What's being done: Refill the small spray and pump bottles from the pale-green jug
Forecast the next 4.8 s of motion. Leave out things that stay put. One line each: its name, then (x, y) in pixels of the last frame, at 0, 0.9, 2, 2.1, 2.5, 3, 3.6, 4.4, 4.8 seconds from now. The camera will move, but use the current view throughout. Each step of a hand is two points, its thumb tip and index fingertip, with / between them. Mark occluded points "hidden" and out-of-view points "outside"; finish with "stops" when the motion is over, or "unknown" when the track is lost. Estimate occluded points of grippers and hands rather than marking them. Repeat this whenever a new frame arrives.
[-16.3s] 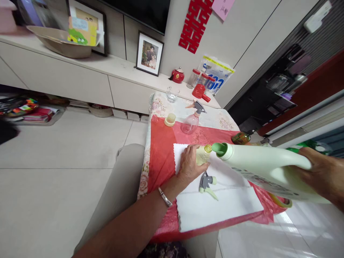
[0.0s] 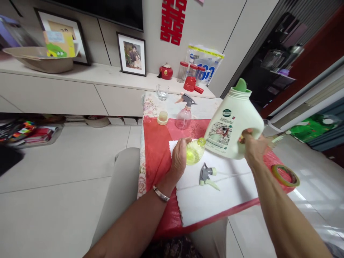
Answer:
grey and green trigger spray head: (206, 173) (206, 173) (297, 147) (317, 133) (283, 120) (265, 119) (215, 137) (211, 137) (208, 138)
left hand: (183, 140)/(191, 141) (203, 156)/(196, 140) (204, 156)/(197, 141) (204, 156)/(197, 141) (204, 156)/(197, 141) (205, 157)/(198, 142) (207, 156)/(198, 141) (202, 154)/(199, 137) (201, 152)/(200, 137)

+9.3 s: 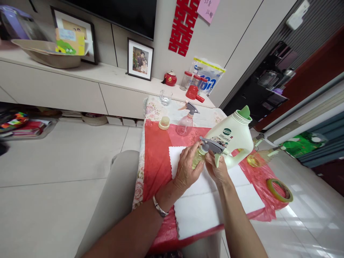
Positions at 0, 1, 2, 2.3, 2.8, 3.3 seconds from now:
small translucent yellow bottle: (198, 158) (197, 157) (195, 158) (195, 158) (227, 171) (273, 178)
grey and green trigger spray head: (212, 146) (209, 146) (206, 145) (204, 144) (257, 157) (305, 169)
right hand: (205, 154)/(205, 146) (202, 155)/(204, 145) (199, 153)/(203, 147) (199, 151)/(202, 147) (245, 162)/(247, 155) (298, 167)/(297, 172)

